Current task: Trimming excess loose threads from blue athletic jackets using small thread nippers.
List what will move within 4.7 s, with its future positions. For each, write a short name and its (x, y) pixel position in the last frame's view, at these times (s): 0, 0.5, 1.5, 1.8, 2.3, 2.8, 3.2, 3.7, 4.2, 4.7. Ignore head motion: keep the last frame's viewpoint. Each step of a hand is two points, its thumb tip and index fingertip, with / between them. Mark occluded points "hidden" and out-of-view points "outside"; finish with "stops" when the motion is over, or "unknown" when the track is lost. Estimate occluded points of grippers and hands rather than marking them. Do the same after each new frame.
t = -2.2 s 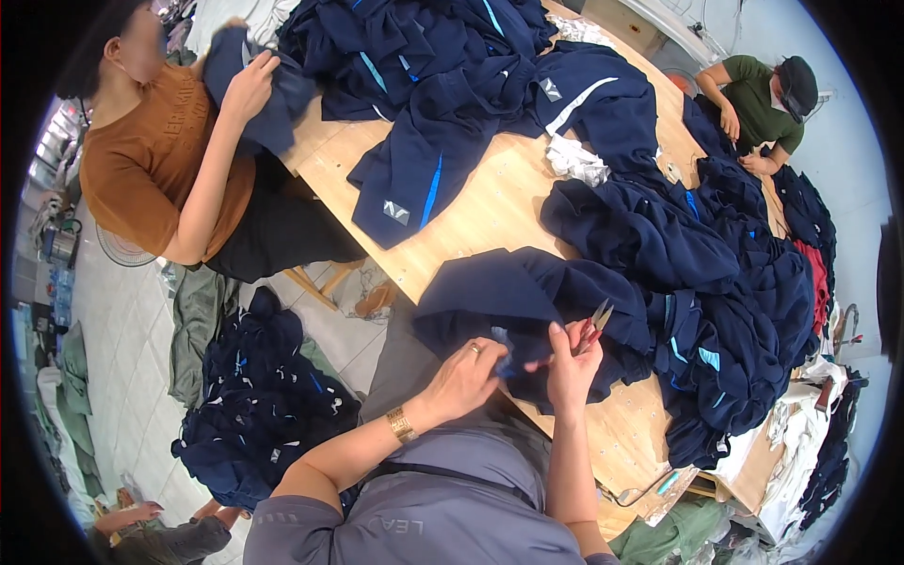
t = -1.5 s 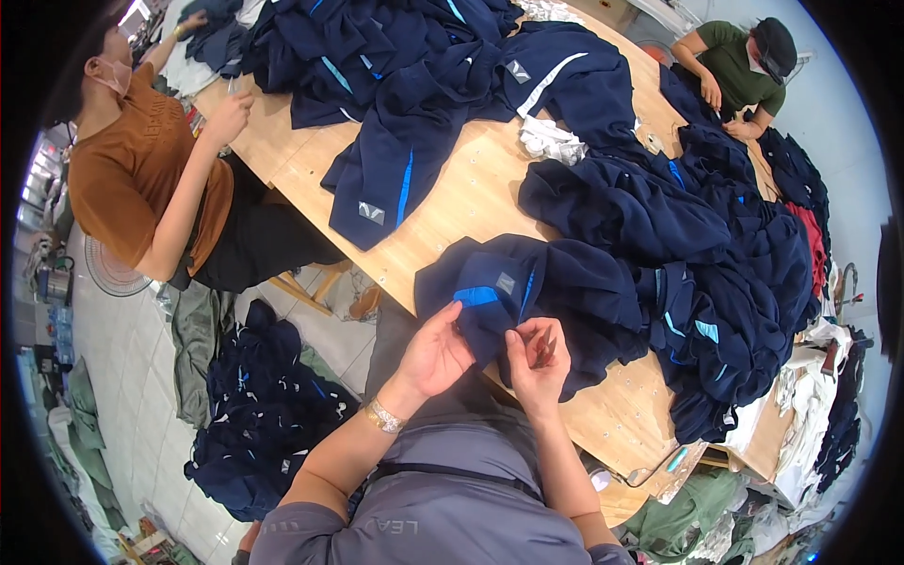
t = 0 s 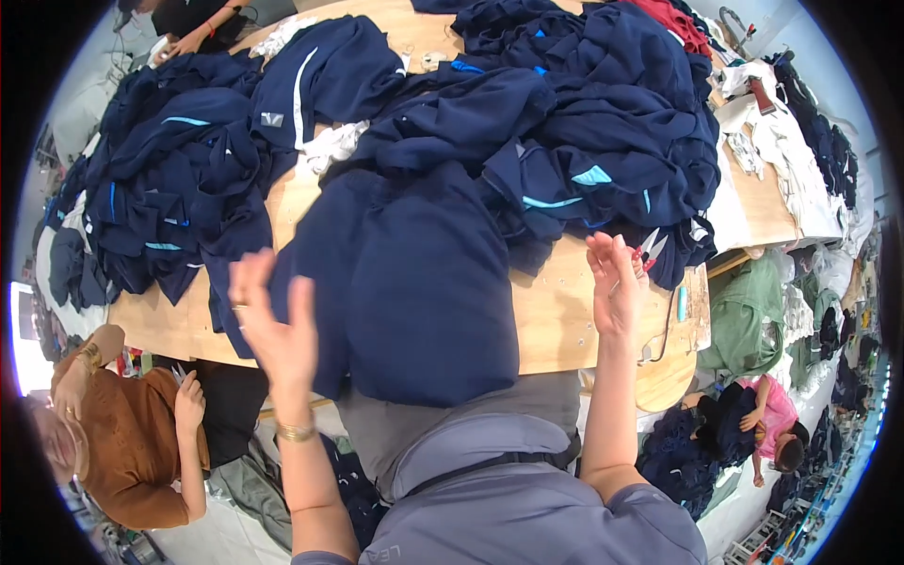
red-handled thread nippers: (646, 253) hidden hidden (453, 289) (458, 288) (492, 262) (559, 269) (550, 258) (565, 244) (475, 279)
navy garment with wide blue stripe: (403, 290) (376, 295) (407, 216) (431, 199) (430, 207) (425, 251) (395, 277) (362, 291) (377, 286) (363, 271)
left hand: (303, 280)/(271, 256) (449, 383)/(446, 367) (385, 262)/(377, 259) (376, 263)/(368, 254) (420, 312)/(409, 282) (280, 276)/(271, 263) (358, 321)/(331, 291) (394, 320)/(391, 293) (404, 293)/(398, 289) (385, 290)/(388, 286)
right hand: (623, 241)/(612, 243) (491, 322)/(517, 333) (488, 298)/(499, 312) (429, 302)/(455, 299) (435, 306)/(448, 298) (489, 268)/(502, 263) (535, 278)/(543, 271) (517, 270)/(524, 268) (529, 247)/(546, 264) (435, 305)/(462, 304)

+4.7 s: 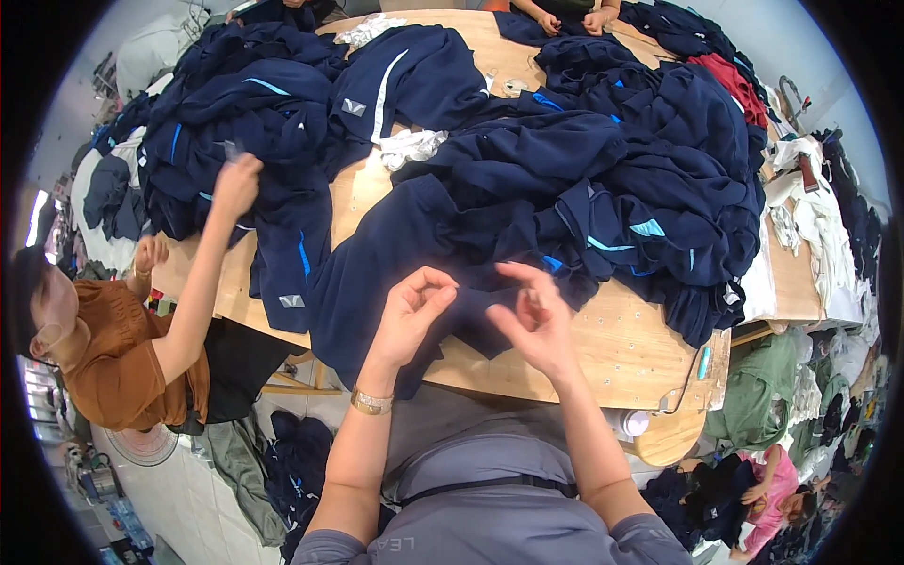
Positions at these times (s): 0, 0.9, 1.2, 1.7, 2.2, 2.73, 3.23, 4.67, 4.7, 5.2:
red-handled thread nippers: (534, 299) (549, 318) (543, 324) (580, 304) (479, 369) (477, 355) hidden (451, 368) (449, 382) (526, 338)
navy garment with wide blue stripe: (431, 268) (423, 291) (424, 289) (422, 293) (421, 292) (421, 293) (414, 281) stops
left hand: (450, 290)/(452, 287) (478, 328)/(483, 330) (494, 308)/(503, 322) (452, 336)/(438, 343) (430, 330)/(419, 367) (424, 338)/(424, 332) (440, 308)/(443, 310) (440, 329)/(449, 348) (440, 332)/(455, 351) (415, 317)/(443, 318)
right hand: (492, 315)/(516, 320) (520, 322)/(545, 321) (514, 325)/(541, 332) (543, 307)/(559, 325) (471, 373)/(481, 366) (468, 369)/(483, 364) (508, 325)/(518, 333) (472, 362)/(476, 353) (466, 374)/(470, 365) (491, 341)/(516, 348)

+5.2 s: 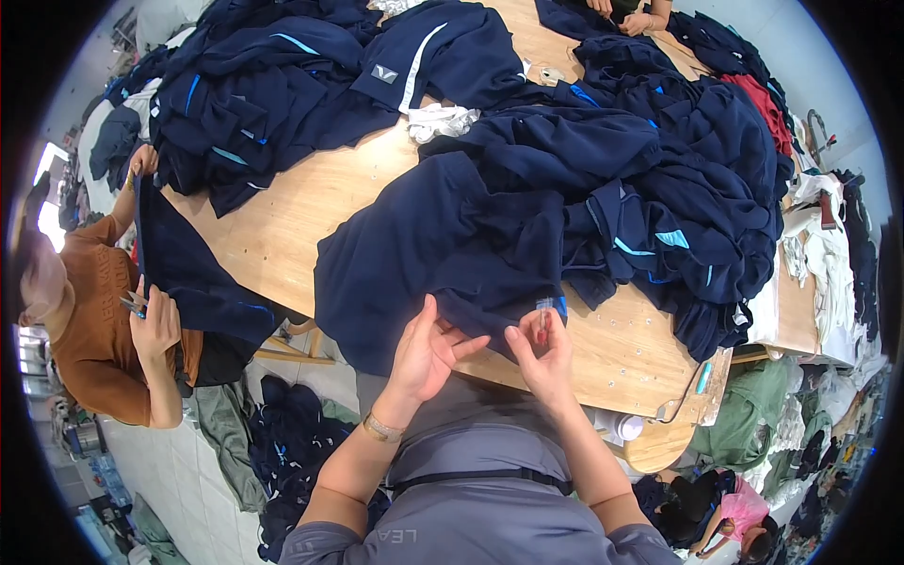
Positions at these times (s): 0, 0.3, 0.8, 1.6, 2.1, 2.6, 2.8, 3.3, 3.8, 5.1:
red-handled thread nippers: (542, 331) (521, 332) (512, 318) (511, 321) (511, 323) (508, 323) (516, 320) (509, 320) (510, 319) (583, 306)
left hand: (432, 297)/(461, 301) (446, 310)/(477, 316) (468, 327)/(478, 342) (473, 313)/(488, 298) (481, 318)/(484, 304) (483, 319)/(485, 303) (479, 316)/(484, 297) (477, 318)/(484, 300) (476, 316)/(486, 306) (446, 332)/(435, 320)
right hand: (507, 330)/(531, 340) (488, 329)/(504, 323) (493, 328)/(488, 302) (536, 320)/(534, 322) (499, 338)/(520, 327) (495, 338)/(515, 327) (498, 336)/(520, 331) (494, 331)/(522, 322) (497, 334)/(517, 323) (558, 302)/(573, 307)

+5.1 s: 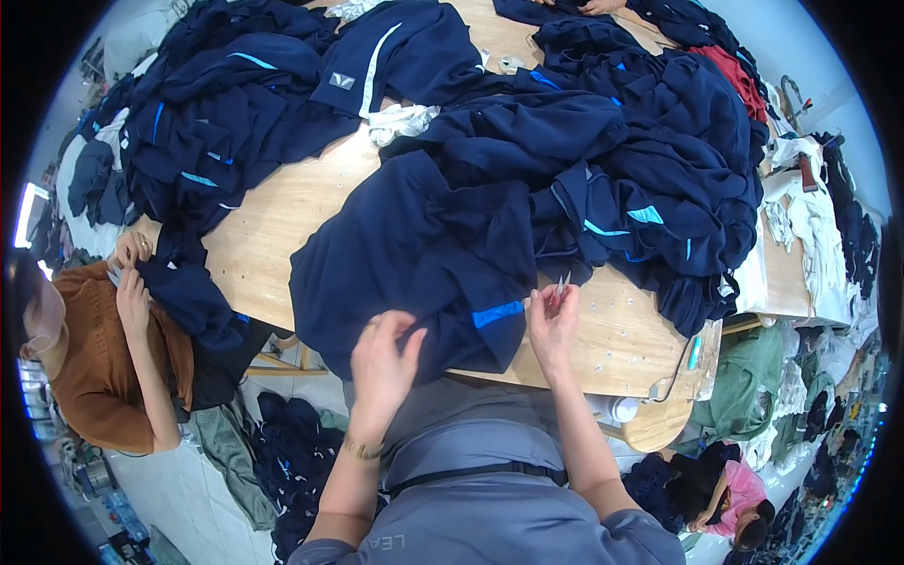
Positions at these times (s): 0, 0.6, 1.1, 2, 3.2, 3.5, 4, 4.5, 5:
red-handled thread nippers: (559, 294) (573, 293) (527, 276) (586, 297) (424, 344) (440, 301) (450, 318) (581, 260) (661, 303)
navy garment with wide blue stripe: (417, 268) (415, 269) (416, 278) (414, 293) (416, 292) (402, 310) (386, 303) (398, 320) (295, 213)
left hand: (422, 334)/(409, 323) (478, 290)/(471, 293) (443, 225)/(443, 214) (386, 211)/(388, 199) (346, 325)/(332, 309) (365, 345)/(353, 322) (334, 302)/(328, 296) (487, 403)/(464, 322) (249, 95)/(240, 75)
right hand: (534, 293)/(549, 296) (537, 306)/(557, 305) (519, 293)/(531, 285) (577, 301)/(588, 297) (426, 361)/(426, 331) (394, 314)/(430, 301) (425, 318)/(438, 308) (488, 283)/(534, 300) (642, 281)/(628, 289)

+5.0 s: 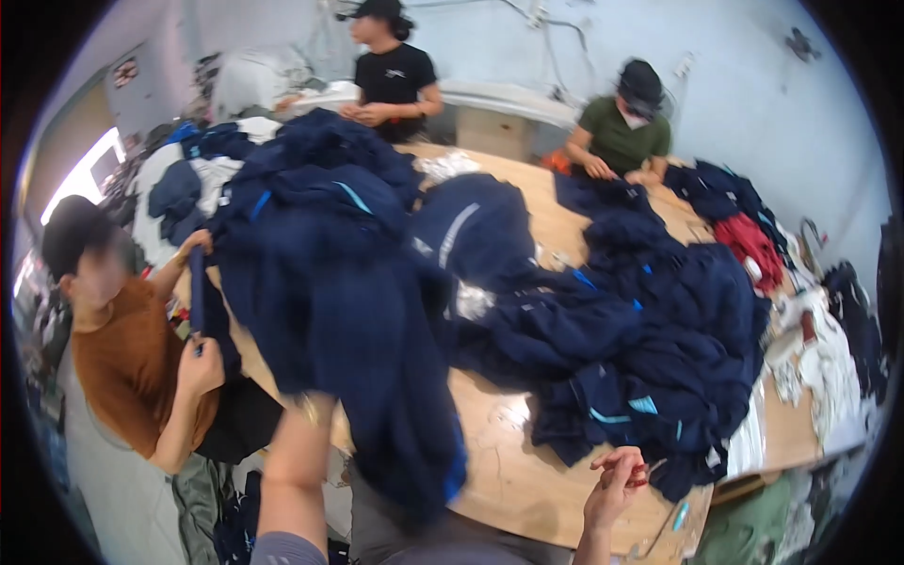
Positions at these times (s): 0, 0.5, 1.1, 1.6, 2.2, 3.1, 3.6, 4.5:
red-handled thread nippers: (643, 473) (593, 490) (616, 490) (621, 495) (533, 479) (540, 468) (533, 471) (534, 472)
navy garment with wide blue stripe: (360, 346) (448, 238) stops
navy garment with thin blue piping: hidden (546, 344) (587, 424) (347, 341) (420, 415) stops
left hand: (363, 253)/(359, 230) (543, 327)/(531, 312) (482, 414)/(515, 389) (185, 371)/(224, 273) (458, 451)/(488, 453) (499, 436)/(505, 447) (475, 444)/(494, 445) (459, 455)/(489, 450)
right hand: (629, 456)/(617, 462) (575, 475)/(575, 489) (601, 466)/(603, 472) (595, 470)/(596, 484) (502, 480)/(510, 488) (513, 459)/(526, 461) (514, 471)/(533, 484) (506, 470)/(519, 472)

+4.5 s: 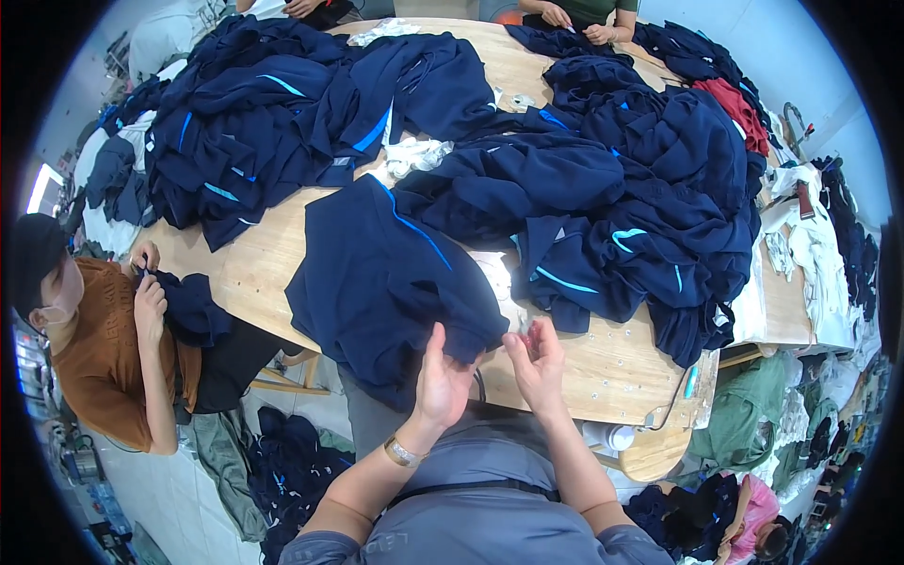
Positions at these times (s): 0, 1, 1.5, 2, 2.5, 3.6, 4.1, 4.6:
red-handled thread nippers: (528, 336) (484, 339) (518, 317) (494, 318) (478, 355) (449, 337) (454, 334) (445, 335)
navy garment with thin blue piping: (393, 290) (384, 284) (385, 284) (383, 295) stops
left hand: (440, 327)/(473, 317) (433, 323)/(445, 309) (437, 328)/(442, 305) (474, 408)/(485, 400) (436, 296)/(435, 306) (429, 345)/(421, 331) stops
right hand: (497, 337)/(512, 339) (471, 351)/(495, 345) (496, 326)/(514, 335) (467, 341)/(491, 328) (460, 362)/(481, 352) (440, 351)/(466, 343) stops

